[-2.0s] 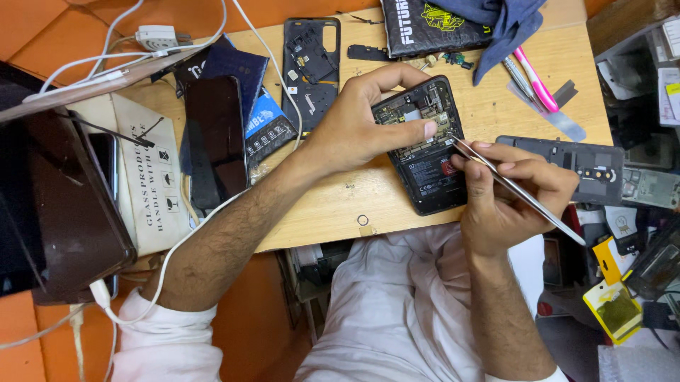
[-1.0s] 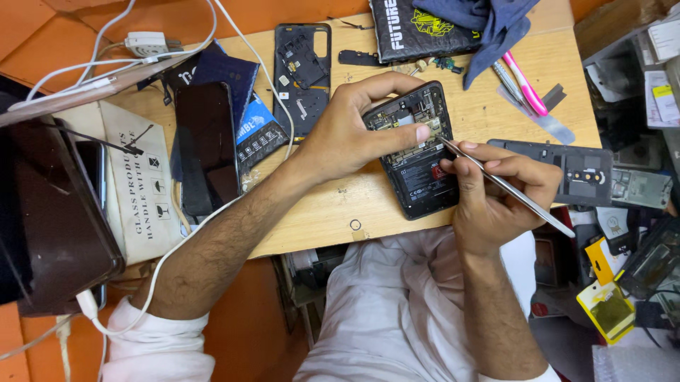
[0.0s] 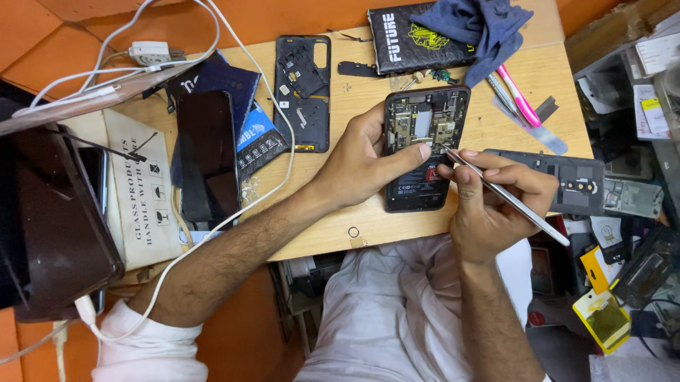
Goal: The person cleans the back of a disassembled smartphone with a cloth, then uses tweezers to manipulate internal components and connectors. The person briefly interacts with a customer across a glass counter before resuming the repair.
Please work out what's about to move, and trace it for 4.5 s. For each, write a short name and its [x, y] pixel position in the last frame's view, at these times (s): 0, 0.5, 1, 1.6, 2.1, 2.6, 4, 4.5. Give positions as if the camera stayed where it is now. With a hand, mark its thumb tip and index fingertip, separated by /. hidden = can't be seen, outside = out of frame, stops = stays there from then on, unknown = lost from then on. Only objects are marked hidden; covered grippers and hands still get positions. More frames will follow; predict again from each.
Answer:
long metal tweezers: [508, 197] [506, 200] [503, 203] [493, 209] [490, 212] [487, 215] [499, 204] [496, 207]
left hand: [425, 152]/[428, 110] [427, 155]/[427, 116] [429, 156]/[427, 116] [428, 156]/[427, 120] [423, 155]/[426, 119] [425, 157]/[421, 124] [422, 152]/[419, 112] [428, 146]/[425, 113]
right hand: [468, 168]/[500, 176] [471, 170]/[502, 180] [464, 171]/[497, 178] [454, 178]/[489, 185] [451, 179]/[488, 186] [448, 180]/[485, 188] [465, 174]/[501, 180] [464, 175]/[499, 184]

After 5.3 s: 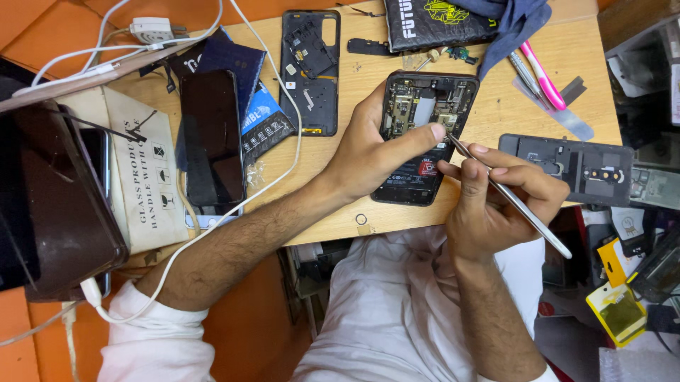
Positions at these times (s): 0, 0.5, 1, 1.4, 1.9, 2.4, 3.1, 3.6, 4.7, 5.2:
left hand: [438, 131]/[436, 95] [439, 141]/[435, 104] [440, 142]/[435, 98] [441, 143]/[437, 99] [441, 145]/[436, 100] [440, 145]/[434, 99] [439, 148]/[431, 107] [437, 139]/[428, 100] [433, 129]/[425, 92] [414, 127]/[420, 88]
right hand: [475, 160]/[508, 171] [477, 161]/[510, 174] [480, 158]/[511, 172] [480, 163]/[514, 169] [484, 165]/[518, 171] [482, 165]/[517, 171] [477, 172]/[517, 184] [486, 169]/[521, 179] [484, 163]/[518, 172] [482, 161]/[518, 168]

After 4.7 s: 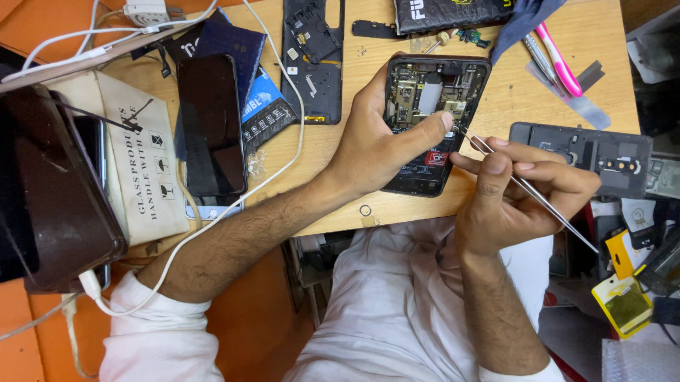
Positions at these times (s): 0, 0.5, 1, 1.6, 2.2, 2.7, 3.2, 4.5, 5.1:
long metal tweezers: [527, 188] [528, 184] [527, 183] [525, 184] [534, 177] [536, 178] [579, 196] [537, 175] [563, 159]
left hand: [447, 118]/[439, 78] [426, 116]/[434, 73] [423, 114]/[434, 79] [439, 121]/[436, 79] [439, 122]/[435, 77] [437, 122]/[433, 78] [434, 115]/[432, 82] [444, 120]/[437, 82] [453, 108]/[443, 69]
right hand: [501, 155]/[536, 165] [499, 153]/[537, 161] [495, 148]/[531, 157] [490, 149]/[528, 158] [504, 147]/[540, 153] [509, 148]/[534, 158] [546, 162]/[554, 150] [490, 128]/[505, 120] [561, 150]/[545, 139]

